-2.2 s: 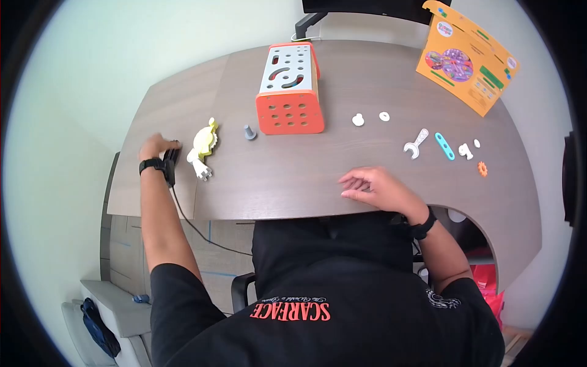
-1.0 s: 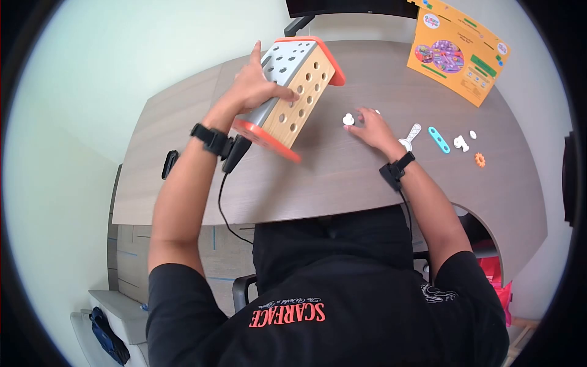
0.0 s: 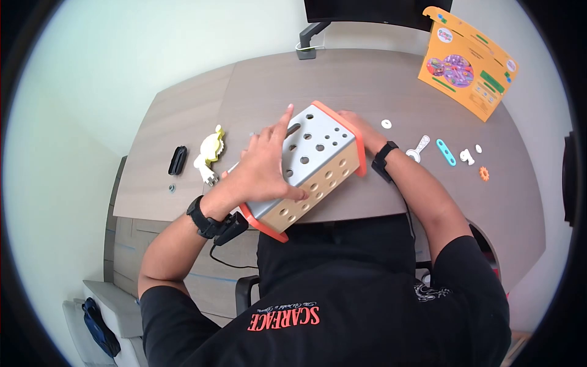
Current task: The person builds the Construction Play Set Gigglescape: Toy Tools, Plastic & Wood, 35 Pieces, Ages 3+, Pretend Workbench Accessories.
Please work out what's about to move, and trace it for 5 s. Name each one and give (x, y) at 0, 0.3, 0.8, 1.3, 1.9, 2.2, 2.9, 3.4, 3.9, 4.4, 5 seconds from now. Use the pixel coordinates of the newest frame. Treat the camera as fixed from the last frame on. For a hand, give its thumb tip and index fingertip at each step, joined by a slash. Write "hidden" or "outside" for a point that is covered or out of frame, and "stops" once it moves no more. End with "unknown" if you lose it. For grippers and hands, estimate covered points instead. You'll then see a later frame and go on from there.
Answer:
wooden toy workbench with orange ends: (301, 167) (306, 166) (307, 152) (307, 152) (307, 152) (307, 152) (307, 152) (299, 155) (292, 148) (300, 137) (315, 139)
gray toy bolt: (249, 141) (249, 141) (249, 141) (243, 129) (234, 114) (259, 92) (364, 166) hidden hidden hidden hidden
white toy bolt: (353, 114) (352, 111) (358, 106) (359, 106) (366, 107) stops
left hand: (299, 192)/(287, 108) (307, 191)/(306, 109) (280, 101)/(268, 74) (247, 135)/(251, 126) (239, 120)/(237, 112) (262, 101)/(255, 92) (341, 117)/(348, 99) (335, 105)/(330, 102) (309, 92)/(296, 93) (258, 97)/(250, 107) (266, 137)/(246, 156)
right hand: (333, 126)/(329, 121) (352, 114)/(349, 106) (358, 108)/(362, 99) (361, 107)/(368, 112) (374, 117)/(381, 121) (373, 102)/(377, 103) (341, 169)/(347, 164) (294, 224)/(314, 201) (292, 207)/(294, 178) (363, 141)/(347, 120) (362, 105)/(348, 86)

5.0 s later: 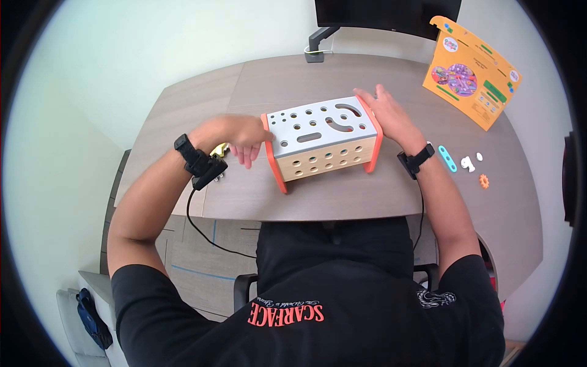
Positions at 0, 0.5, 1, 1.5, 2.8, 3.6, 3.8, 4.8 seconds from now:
wooden toy workbench with orange ends: (322, 140) (325, 142) (322, 138) (322, 137) (309, 139) (300, 137) stops
gray toy bolt: hidden (398, 137) (368, 155) (353, 145) hidden hidden hidden (323, 144)
left hand: (274, 134)/(254, 153) (311, 162)/(315, 101) (322, 157)/(302, 101) (322, 156)/(302, 99) (339, 152)/(356, 118) (323, 146)/(340, 118) (325, 148)/(342, 118) (174, 172)/(167, 171)
right hand: (369, 110)/(357, 90) (398, 122)/(398, 124) (368, 168)/(370, 155) (346, 155)/(359, 141) (390, 168)/(404, 175) (481, 179)/(487, 174) (456, 162)/(464, 157) (414, 156)/(421, 149)

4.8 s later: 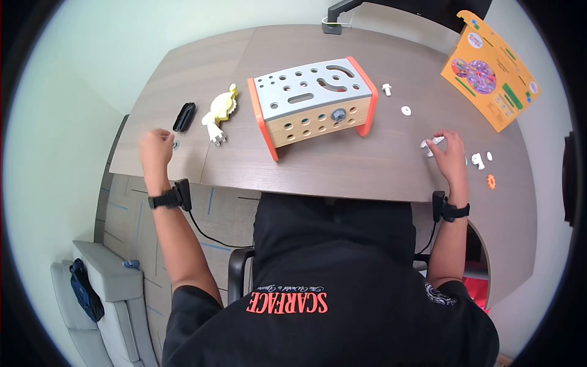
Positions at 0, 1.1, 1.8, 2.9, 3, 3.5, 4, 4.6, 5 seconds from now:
wooden toy workbench with orange ends: (313, 105) (313, 105) (312, 100) (338, 92) (340, 95) (347, 104) (355, 107) stops
gray toy bolt: (338, 116) (338, 116) hidden (304, 72) (306, 74) (328, 80) (333, 83) hidden hidden
gray toy nut: (175, 144) (378, 174) (381, 163) (401, 153) (410, 146) (375, 103) (340, 84) stops
left hand: (174, 135)/(167, 134) (369, 180)/(374, 162) (339, 117)/(366, 86) (319, 71)/(296, 48) (321, 73)/(302, 51) (329, 69)/(318, 57) (331, 66)/(326, 56) (336, 70)/(327, 60) (336, 71)/(326, 60)
right hand: (430, 142)/(438, 136) (379, 169)/(352, 161) (379, 152)/(360, 155) (396, 157)/(390, 147) (401, 153)/(396, 141) (364, 109)/(366, 96) (339, 91)/(339, 79) (344, 71)/(342, 100) (340, 76)/(337, 90)

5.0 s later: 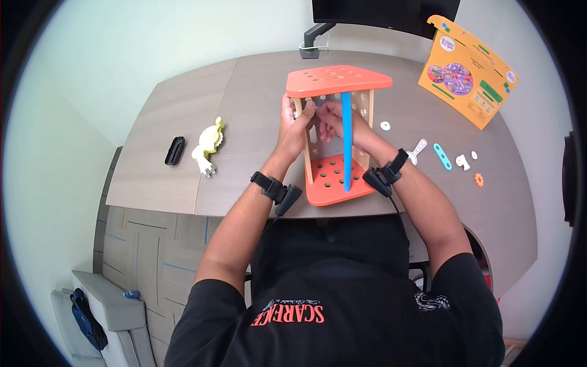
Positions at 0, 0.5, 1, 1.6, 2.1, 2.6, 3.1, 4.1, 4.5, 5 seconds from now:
left hand: (312, 101)/(304, 91) (310, 101)/(305, 89) (313, 102)/(306, 88) (314, 103)/(308, 89) (295, 97)/(312, 91) (293, 98)/(311, 96) (292, 100)/(309, 94) (294, 102)/(314, 100) (297, 105)/(309, 96) (293, 102)/(308, 98)
right hand: (317, 105)/(316, 117) (317, 106)/(315, 112) (315, 105)/(313, 110) (314, 107)/(310, 112) (316, 103)/(313, 115) (315, 104)/(313, 115) (313, 107)/(311, 118) (310, 110)/(308, 119) (310, 112)/(308, 122) (312, 120)/(306, 119)

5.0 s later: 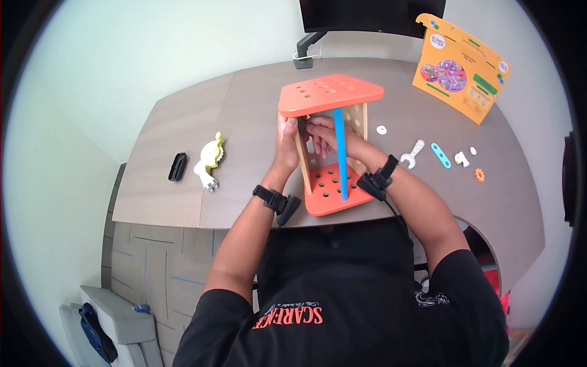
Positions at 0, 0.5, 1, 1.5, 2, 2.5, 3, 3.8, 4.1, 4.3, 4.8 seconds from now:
wooden toy workbench with orange ends: (330, 141) (332, 143) (332, 142) (332, 141) (336, 143) (314, 120) (290, 125) (307, 142) (311, 144) stops
gray toy bolt: hidden hidden hidden hidden hidden (283, 118) (298, 130) hidden hidden hidden hidden
left hand: (286, 115)/(301, 110) (290, 117)/(307, 108) (294, 120)/(302, 104) (293, 122)/(299, 106) (293, 124)/(299, 109) (317, 136)/(289, 81) (322, 142)/(305, 96) (346, 157)/(344, 116) (346, 160)/(344, 117) (344, 161)/(345, 117) (340, 158)/(346, 123)
right hand: (306, 131)/(301, 131) (304, 122)/(301, 128) (303, 128)/(298, 130) (303, 128)/(295, 130) (316, 124)/(312, 140) (388, 139)/(376, 146) (386, 149)/(374, 153) (360, 156)/(363, 139) (362, 159)/(365, 142) (362, 160)/(365, 144) (365, 157)/(365, 138)

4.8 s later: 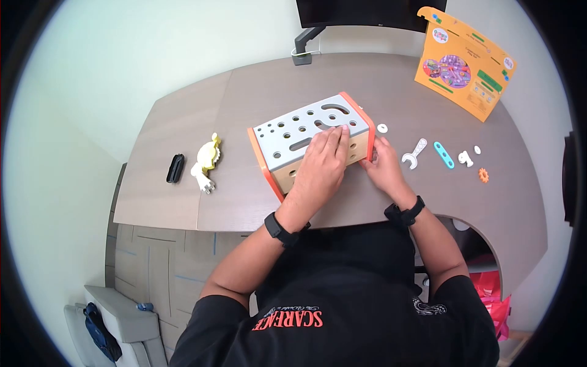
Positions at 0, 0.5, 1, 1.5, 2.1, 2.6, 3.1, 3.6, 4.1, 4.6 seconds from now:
wooden toy workbench with orange ends: (312, 144) (320, 144) (335, 149) stops
white toy bolt: (468, 161) (468, 161) (468, 161) (469, 160) (479, 148) (492, 169) (443, 160) (399, 166) (374, 177) (366, 178)
orange toy gear: (483, 175) (483, 175) (483, 175) hidden hidden (485, 171) (419, 149) (361, 161) (367, 166) (368, 181)
left hand: (340, 162)/(346, 127) (360, 169)/(363, 137) (326, 166)/(309, 127) (331, 165)/(312, 127) (331, 165)/(313, 127) (332, 164)/(313, 127) (372, 176)/(362, 146) (355, 163)/(348, 149) (362, 169)/(360, 147) (350, 180)/(352, 162)
right hand: (365, 159)/(366, 140) (372, 159)/(373, 138) (384, 160)/(383, 147) (470, 157)/(473, 145) (474, 151)/(479, 151) (482, 174)/(493, 174) (426, 162)/(428, 136) (392, 177)/(394, 150) (367, 182)/(385, 155) (369, 181)/(366, 168)

